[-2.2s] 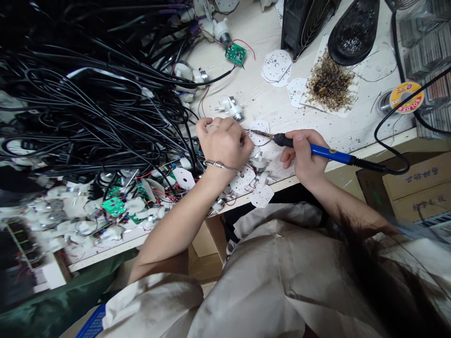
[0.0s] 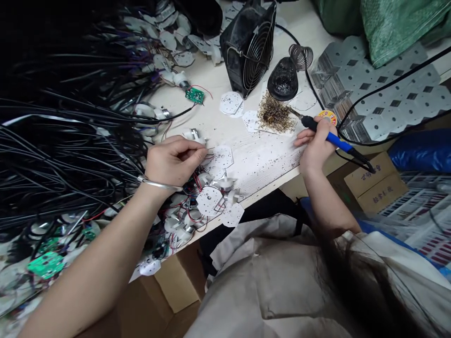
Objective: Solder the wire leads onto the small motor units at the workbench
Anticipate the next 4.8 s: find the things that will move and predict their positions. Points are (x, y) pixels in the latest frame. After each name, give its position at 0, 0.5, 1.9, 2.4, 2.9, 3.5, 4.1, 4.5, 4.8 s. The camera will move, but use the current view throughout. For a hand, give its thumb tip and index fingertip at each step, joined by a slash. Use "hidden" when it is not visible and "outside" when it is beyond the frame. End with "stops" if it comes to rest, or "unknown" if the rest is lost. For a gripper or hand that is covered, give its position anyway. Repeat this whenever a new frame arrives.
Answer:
blue soldering iron: (326, 134) (324, 137) (265, 165) (263, 166) (263, 167) (274, 165) (291, 163) (288, 164) (294, 162)
green circuit board with wire leads: hidden (196, 165) (208, 165) (207, 166) (207, 166) (208, 166) (182, 179) (184, 170) hidden
white hexagonal LED plate: (223, 157) (223, 157) (223, 157) (223, 157) (223, 157) (223, 157) (212, 173) (213, 169) (213, 169)
small motor with white plastic cap: hidden (195, 149) (195, 149) (195, 149) (195, 149) (195, 149) (181, 171) hidden hidden
left hand: (206, 148)/(205, 153) (207, 159)/(209, 164) (211, 163)/(215, 165) (211, 162)/(215, 166) (211, 163)/(215, 167) (211, 163)/(216, 165) (155, 197)/(148, 201) (161, 167)/(166, 169) (236, 115)/(227, 100)
right hand: (326, 115)/(312, 121) (322, 115)/(307, 122) (250, 154)/(245, 160) (247, 156)/(243, 162) (247, 155)/(244, 162) (269, 154)/(260, 156) (288, 153)/(277, 150) (286, 155)/(277, 150) (289, 155)/(285, 146)

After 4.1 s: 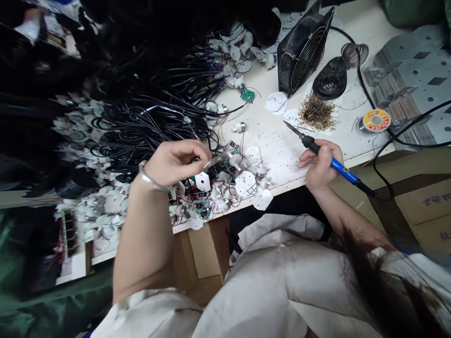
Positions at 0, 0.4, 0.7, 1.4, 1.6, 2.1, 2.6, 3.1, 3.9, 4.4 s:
blue soldering iron: (326, 157) (323, 158) (329, 156) (325, 155) (326, 157) (366, 146) (362, 134) (360, 136) (364, 131) (321, 157)
green circuit board with wire leads: (247, 96) (247, 96) (247, 96) (247, 96) (251, 95) (250, 112) (250, 132) (249, 153) hidden hidden
white hexagonal LED plate: (276, 101) (276, 101) (279, 99) (274, 148) stops
left hand: (213, 166)/(208, 167) (218, 146)/(219, 149) (277, 111)/(271, 98) (261, 106)/(247, 103) (255, 99)/(244, 97) (256, 155)/(259, 151) (254, 162)/(257, 165) (258, 141)/(262, 138) (260, 146)/(261, 149) (260, 150)/(259, 155)
right hand: (324, 145)/(313, 144) (322, 147)/(312, 144) (325, 148)/(322, 140) (321, 149)/(318, 141) (320, 148)/(317, 141) (362, 133)/(353, 130) (357, 119)/(347, 119) (349, 118)/(342, 117) (355, 114)/(344, 118) (311, 146)/(301, 149)

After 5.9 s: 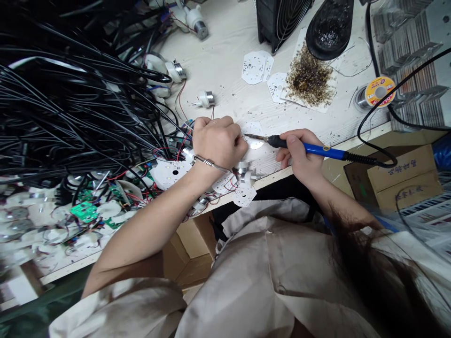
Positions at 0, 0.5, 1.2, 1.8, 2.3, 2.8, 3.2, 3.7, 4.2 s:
blue soldering iron: (304, 147) (322, 150) (323, 152) (271, 143) (277, 149) (261, 138) (264, 139) (266, 141) (273, 143)
green circuit board with wire leads: hidden hidden (233, 133) (226, 139) (224, 138) hidden hidden hidden hidden
white hexagonal LED plate: (253, 134) (253, 134) (253, 134) (253, 134) (260, 133) (242, 134) (250, 137) (251, 144) (251, 144)
left hand: (239, 136)/(238, 143) (239, 128)/(236, 130) (239, 140)/(230, 129) (240, 149)/(246, 138) (233, 132)/(235, 115) (233, 134)/(236, 126) (244, 141)/(245, 142) (240, 125)/(243, 128) (238, 131)/(240, 132)
right hand: (290, 134)/(280, 139) (314, 135)/(299, 134) (317, 135)/(302, 132) (261, 146)/(254, 127) (265, 145)/(254, 134) (247, 139)/(246, 138) (250, 140)/(245, 133) (259, 143)/(246, 136) (262, 149)/(251, 129)

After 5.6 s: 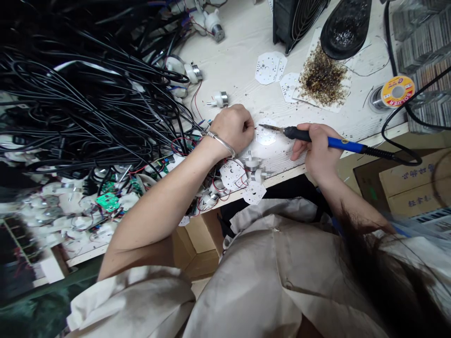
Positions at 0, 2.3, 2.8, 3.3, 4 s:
blue soldering iron: (324, 141) (286, 148) stops
left hand: (248, 129)/(250, 132) (194, 58)/(191, 59) unknown
right hand: (316, 120)/(296, 128) (275, 153)/(270, 137) (275, 154)/(269, 138) (273, 150)/(266, 135) (274, 147)/(266, 134)

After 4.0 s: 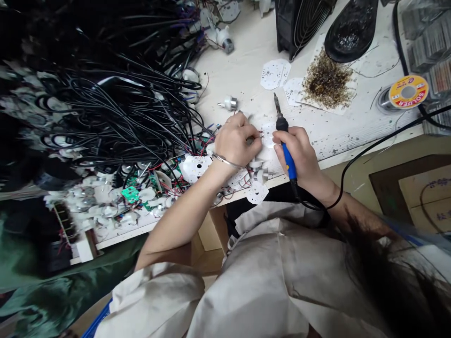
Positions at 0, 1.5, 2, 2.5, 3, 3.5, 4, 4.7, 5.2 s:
blue soldering iron: (286, 148) (322, 145) (326, 146) (293, 144) (290, 148) (327, 146) (327, 151) (324, 150) (331, 151)
right hand: (275, 149)/(269, 135) (310, 130)/(299, 139) (315, 130)/(303, 139) (279, 145)/(278, 132) (274, 146)/(271, 134) (309, 133)/(302, 129) (313, 136)/(303, 143) (310, 134)/(300, 142) (318, 134)/(308, 141)

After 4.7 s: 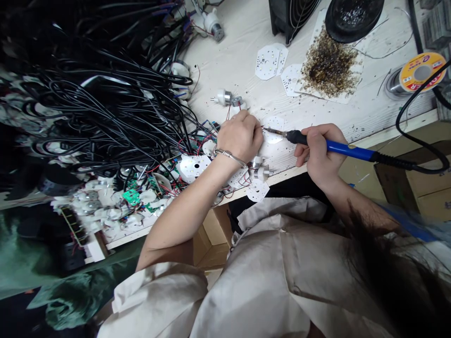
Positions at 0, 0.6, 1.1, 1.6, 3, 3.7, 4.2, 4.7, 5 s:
blue soldering iron: (327, 146) (334, 147) (301, 143) (341, 160) hidden outside stops
bundle of black cables: (123, 117) (123, 117) (123, 117) (123, 117) (123, 117) (123, 117) (114, 117) (100, 119) (98, 122)
left hand: (258, 127)/(257, 131) (257, 127)/(257, 131) (263, 128)/(262, 130) (259, 131)/(260, 131) (186, 195)/(185, 190) (141, 220)/(134, 211) (107, 155)/(110, 157) (81, 143)/(100, 138) (51, 161)/(88, 145)
right hand: (311, 128)/(301, 136) (320, 128)/(309, 135) (305, 150)/(299, 150) (323, 132)/(326, 128) unknown

